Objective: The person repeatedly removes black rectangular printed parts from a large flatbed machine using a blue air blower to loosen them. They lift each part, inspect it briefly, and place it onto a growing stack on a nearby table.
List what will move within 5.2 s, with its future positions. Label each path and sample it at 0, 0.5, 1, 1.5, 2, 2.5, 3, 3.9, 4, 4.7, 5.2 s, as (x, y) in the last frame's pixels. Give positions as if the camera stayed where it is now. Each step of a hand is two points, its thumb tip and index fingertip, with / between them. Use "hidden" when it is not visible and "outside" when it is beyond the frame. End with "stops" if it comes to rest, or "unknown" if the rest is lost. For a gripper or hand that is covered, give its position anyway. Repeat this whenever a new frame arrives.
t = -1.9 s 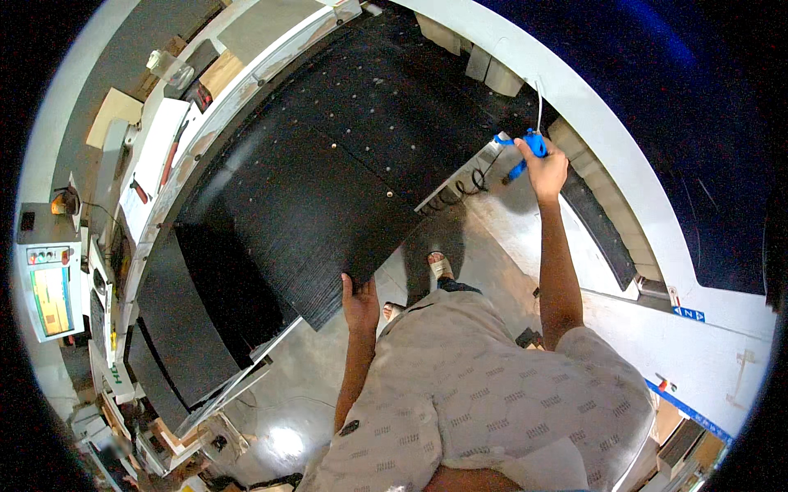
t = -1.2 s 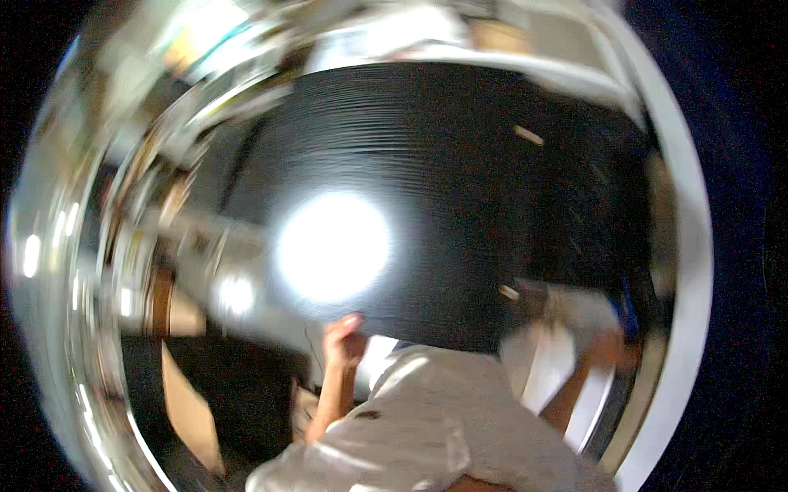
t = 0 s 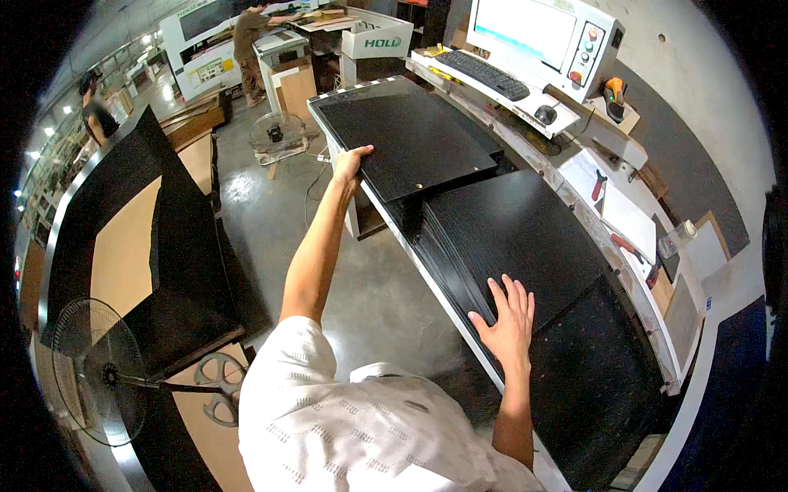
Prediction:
black rectangular panel: (406, 138) (424, 138) (454, 150) stops
black rectangular panel: (517, 246) (517, 246) (517, 246) (507, 255) (529, 280) (587, 185) (581, 201) (633, 231) (642, 240) (650, 415) (637, 412)
black rectangular panel: hidden hidden hidden hidden hidden hidden (629, 399) (548, 428) (551, 431) (551, 480) (559, 481)
left hand: (371, 147)/(372, 146) (394, 144)/(361, 144) (459, 299)/(484, 240) (461, 294)/(482, 270) (474, 324)/(485, 322) (605, 159)/(632, 115) (606, 147)/(627, 110) (681, 207)/(682, 174) (687, 220)/(690, 187) (630, 431)/(641, 424) (606, 433)/(619, 418)
right hand: (478, 313)/(495, 282) (481, 316)/(493, 283) (549, 389)/(536, 390) (551, 419)/(554, 422) (549, 416)/(549, 419) (542, 412)/(543, 415) (605, 397)/(617, 396) (515, 477)/(539, 453) (517, 480)/(541, 454) outside/(543, 486) outside/(541, 491)

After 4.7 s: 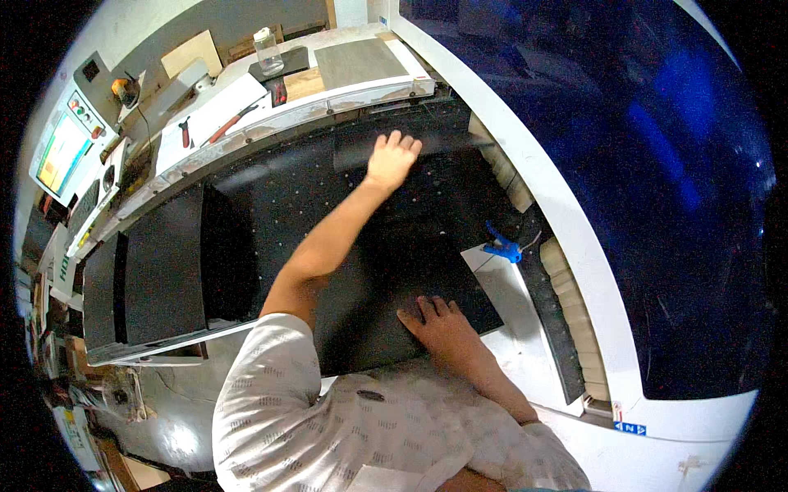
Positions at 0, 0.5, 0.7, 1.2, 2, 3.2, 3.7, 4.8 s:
black rectangular panel: (404, 133) (415, 141) (416, 133) (424, 136) (425, 142) (456, 176) (456, 176) hidden
black rectangular panel: (400, 295) (412, 284) (416, 274) (418, 259) (414, 256) (376, 262) (362, 275) (354, 329)
left hand: (415, 162)/(413, 146) (426, 184)/(419, 164) (436, 175)/(430, 155) (452, 172)/(446, 152) (452, 172)/(447, 150) (342, 332)/(370, 303) (328, 353)/(355, 328) (353, 397)/(349, 371)
right hand: (427, 339)/(401, 308) (435, 335)/(409, 312) (439, 331)/(412, 307) (434, 311)/(408, 290) (424, 303)/(401, 282) (481, 379)/(493, 368) outside (504, 242)/(512, 239)

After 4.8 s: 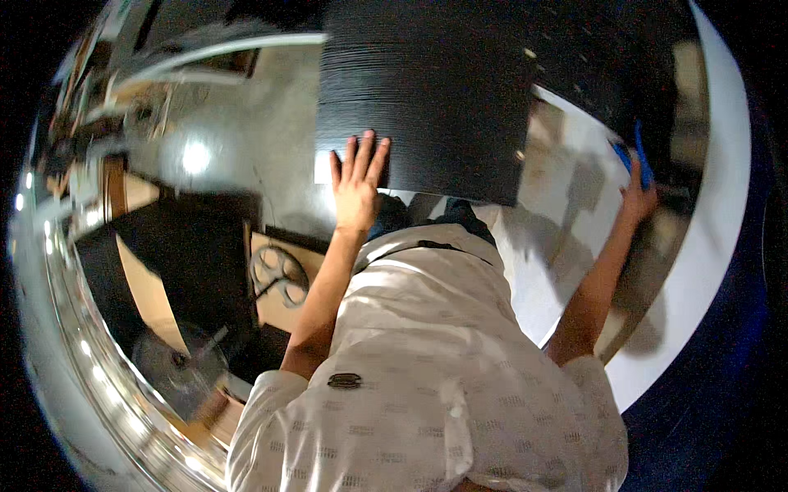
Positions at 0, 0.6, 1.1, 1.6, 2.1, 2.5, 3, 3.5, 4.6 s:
blue air blow gun: (637, 164) (424, 138) (607, 79) (617, 201) (612, 143) (655, 168) (633, 162) (640, 175) (640, 175)
black rectangular panel: (425, 98) (416, 77) (427, 89) (424, 96) outside outside outside (290, 6) (317, 134)
left hand: (368, 173)/(385, 140) (383, 173)/(391, 153) (386, 171)/(406, 148) (374, 169)/(403, 147) unknown
right hand: (632, 165)/(637, 171) (443, 146)/(461, 121) (588, 96)/(614, 124) (596, 218)/(606, 231) (570, 133)/(556, 144) (644, 150)/(643, 164) (634, 163)/(647, 183) outside outside

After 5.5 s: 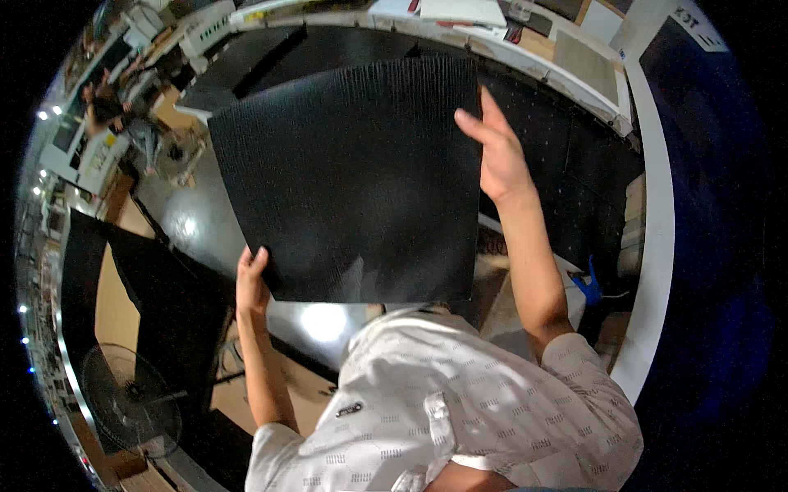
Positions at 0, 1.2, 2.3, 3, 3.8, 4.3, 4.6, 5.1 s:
black rectangular panel: (357, 191) (388, 189) (297, 78) (263, 63) (248, 56) stops
left hand: (266, 246)/(270, 233) (369, 305)/(379, 296) (218, 113)/(213, 110) (232, 79)/(203, 94) (303, 137)/(294, 91) (432, 149)/(460, 116) (463, 162)/(495, 136) (301, 115)/(306, 79)
right hand: (459, 111)/(457, 78) (497, 123)/(481, 117) (361, 30)/(380, 20) (289, 53)/(291, 50) (455, 225)/(461, 223) (495, 409)/(491, 409) outside outside

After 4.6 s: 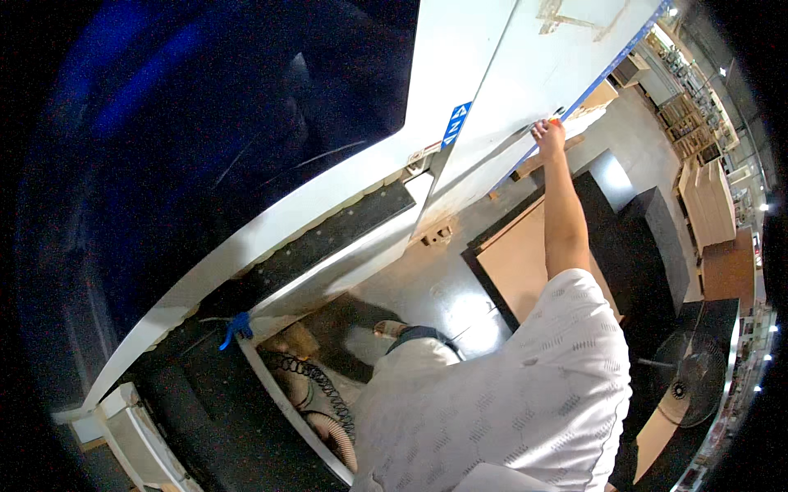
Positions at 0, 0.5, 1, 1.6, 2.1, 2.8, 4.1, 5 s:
blue air blow gun: (238, 327) (238, 327) (238, 327) (231, 296) outside outside outside outside
left hand: (305, 478)/(269, 487) outside outside outside outside outside unknown
right hand: (542, 125)/(553, 120) (561, 107)/(553, 111) (455, 193)/(458, 192) (232, 287)/(230, 272) outside/(294, 485) outside outside outside

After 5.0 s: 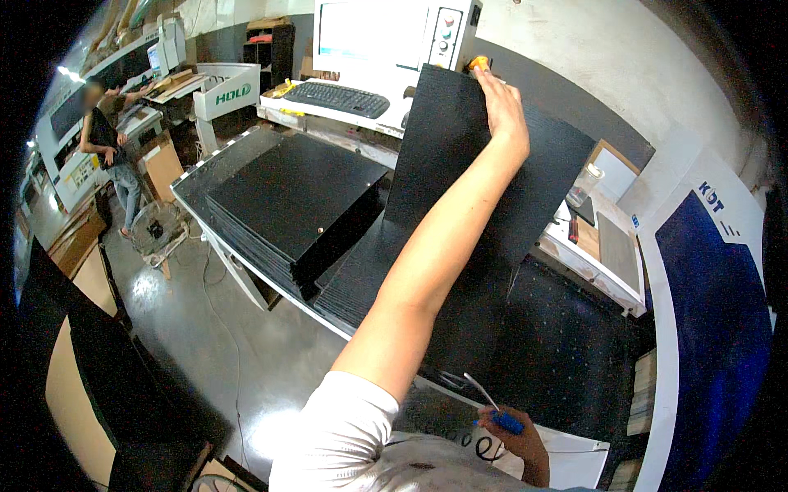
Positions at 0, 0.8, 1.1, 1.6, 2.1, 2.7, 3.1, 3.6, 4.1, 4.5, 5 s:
blue air blow gun: (506, 422) (612, 448) (612, 443) (598, 446) (607, 452) (609, 452) (609, 452) (609, 452) (609, 452) hidden hidden
black rectangular panel: (480, 172) (461, 186) (438, 163) (447, 299) (447, 325) (437, 337) (447, 336) (439, 337) (448, 337) (438, 333) (447, 336)
left hand: (506, 106)/(500, 81) (466, 107)/(490, 70) (421, 71)/(429, 57) (330, 349)/(349, 330) (368, 400)/(389, 378) (378, 394)/(390, 382) (390, 384)/(397, 371) (392, 383)/(395, 373) (400, 388)/(401, 377) (407, 382)/(409, 378) (386, 387)/(389, 375)
right hand: (484, 421)/(482, 412) (602, 444)/(601, 445) (605, 442)/(614, 444) (595, 448)/(596, 458) (602, 448)/(609, 455) (507, 424)/(517, 410) (513, 415)/(522, 403) (518, 423)/(526, 410) (512, 420)/(523, 408) (516, 405)/(526, 392) (581, 349)/(590, 338)

